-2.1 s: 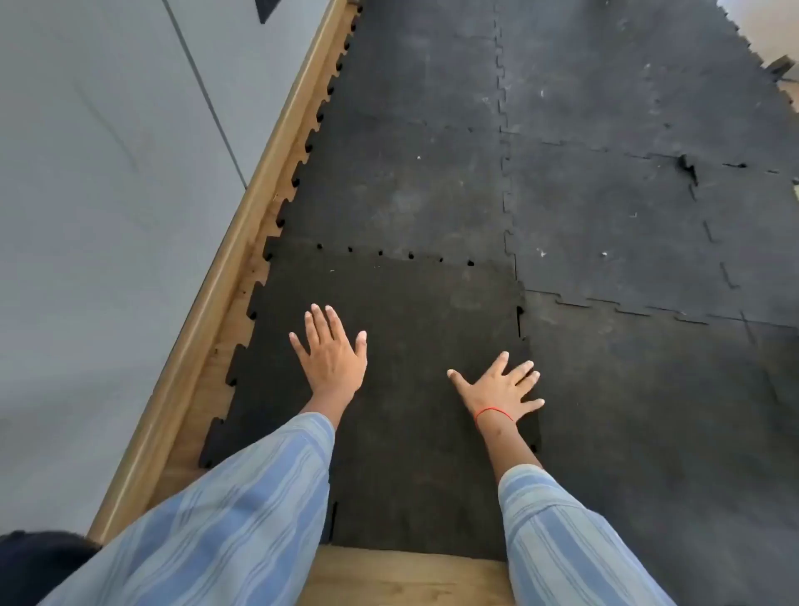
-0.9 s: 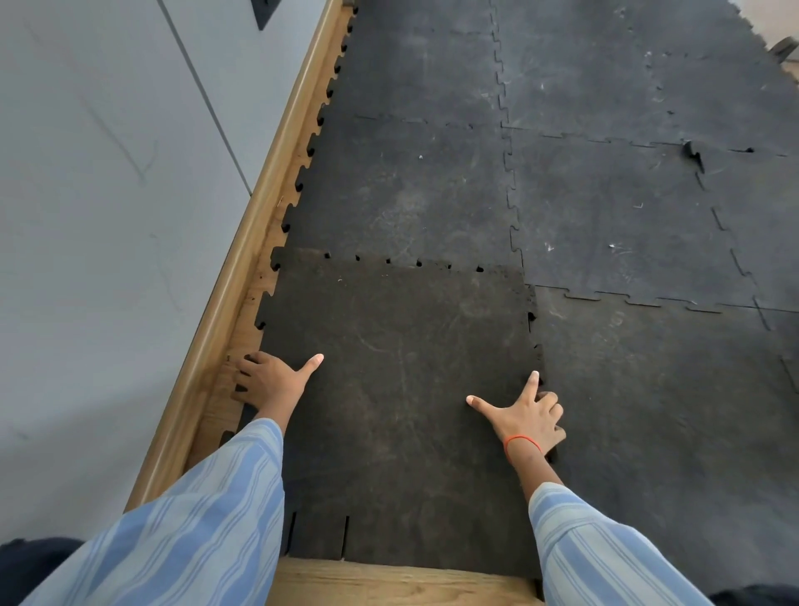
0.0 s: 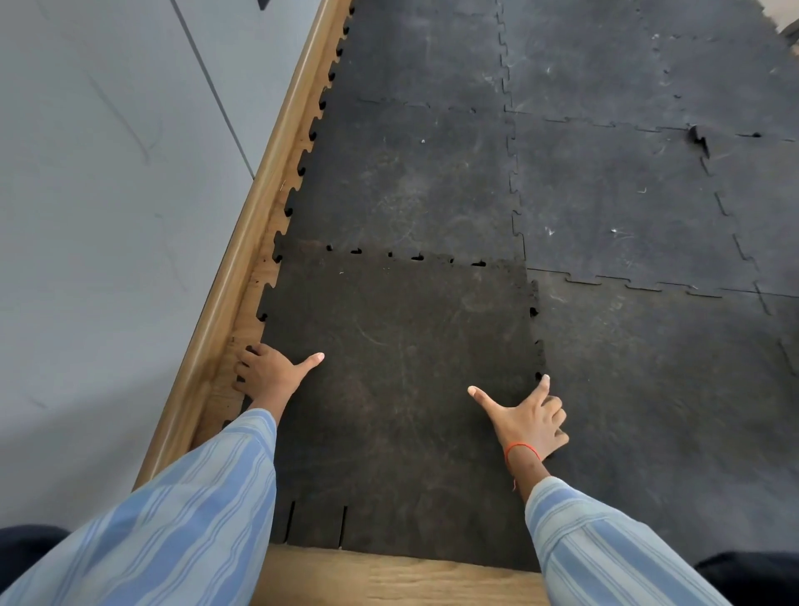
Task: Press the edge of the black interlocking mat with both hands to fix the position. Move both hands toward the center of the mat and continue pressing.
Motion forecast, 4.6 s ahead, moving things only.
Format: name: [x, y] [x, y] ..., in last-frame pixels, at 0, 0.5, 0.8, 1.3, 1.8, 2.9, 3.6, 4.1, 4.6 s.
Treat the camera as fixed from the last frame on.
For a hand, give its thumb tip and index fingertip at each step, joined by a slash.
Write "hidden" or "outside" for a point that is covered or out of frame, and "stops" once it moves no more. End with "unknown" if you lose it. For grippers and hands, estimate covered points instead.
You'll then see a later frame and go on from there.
left hand: [322, 355]/[254, 344] [321, 358]/[254, 347] [316, 361]/[251, 350] [318, 359]/[249, 344] [403, 358]/[347, 323] [400, 320]/[375, 248] [396, 320]/[370, 252] [397, 319]/[371, 253] [392, 316]/[349, 256]
right hand: [474, 385]/[550, 379] [474, 380]/[540, 382] [470, 378]/[534, 386] [475, 377]/[533, 385] [460, 379]/[520, 361] [450, 329]/[511, 280] [442, 312]/[488, 271] [448, 328]/[484, 273] [405, 290]/[428, 271]

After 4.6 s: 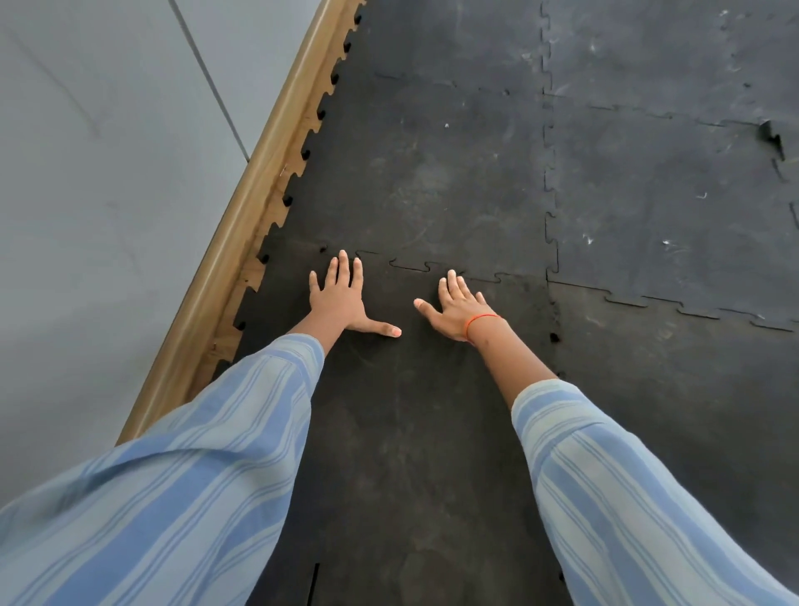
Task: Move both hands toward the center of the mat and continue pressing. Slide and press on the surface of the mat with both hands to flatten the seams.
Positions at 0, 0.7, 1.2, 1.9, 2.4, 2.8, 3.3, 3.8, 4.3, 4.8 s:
left hand: [398, 332]/[353, 257] [358, 323]/[304, 256] [370, 321]/[346, 275] [455, 368]/[434, 313] [482, 419]/[471, 363] [482, 418]/[472, 362] [476, 433]/[472, 379] [475, 458]/[469, 403] [477, 464]/[471, 408] [477, 472]/[470, 416]
right hand: [415, 302]/[443, 279] [443, 325]/[482, 295] [489, 344]/[537, 317] [495, 354]/[549, 326] [506, 404]/[552, 383] [503, 408]/[550, 383] [496, 427]/[548, 404] [499, 482]/[553, 463] [500, 492]/[558, 473] [496, 505]/[557, 489]

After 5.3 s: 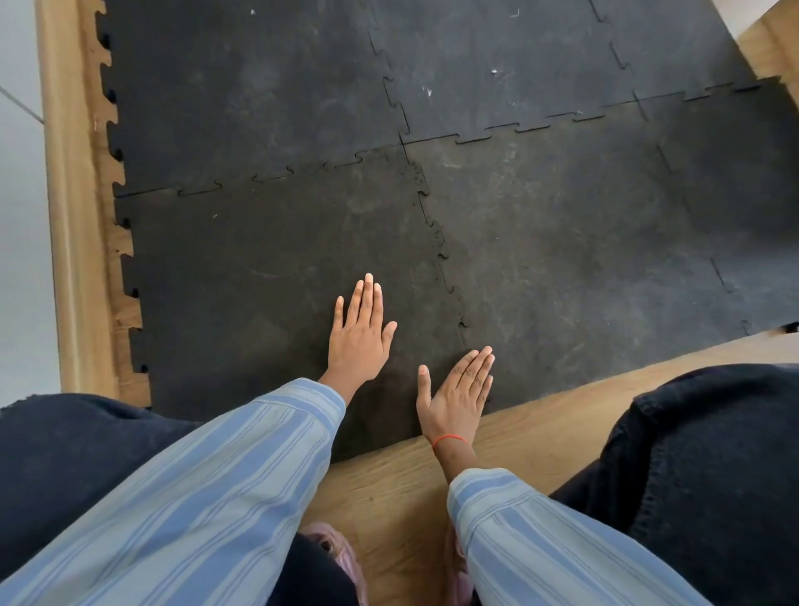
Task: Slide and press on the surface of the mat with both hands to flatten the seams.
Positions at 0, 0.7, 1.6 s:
left hand: [392, 321]/[372, 283] [392, 319]/[370, 280] [368, 270]/[332, 237]
right hand: [426, 369]/[477, 352] [419, 326]/[452, 300] [402, 254]/[428, 224]

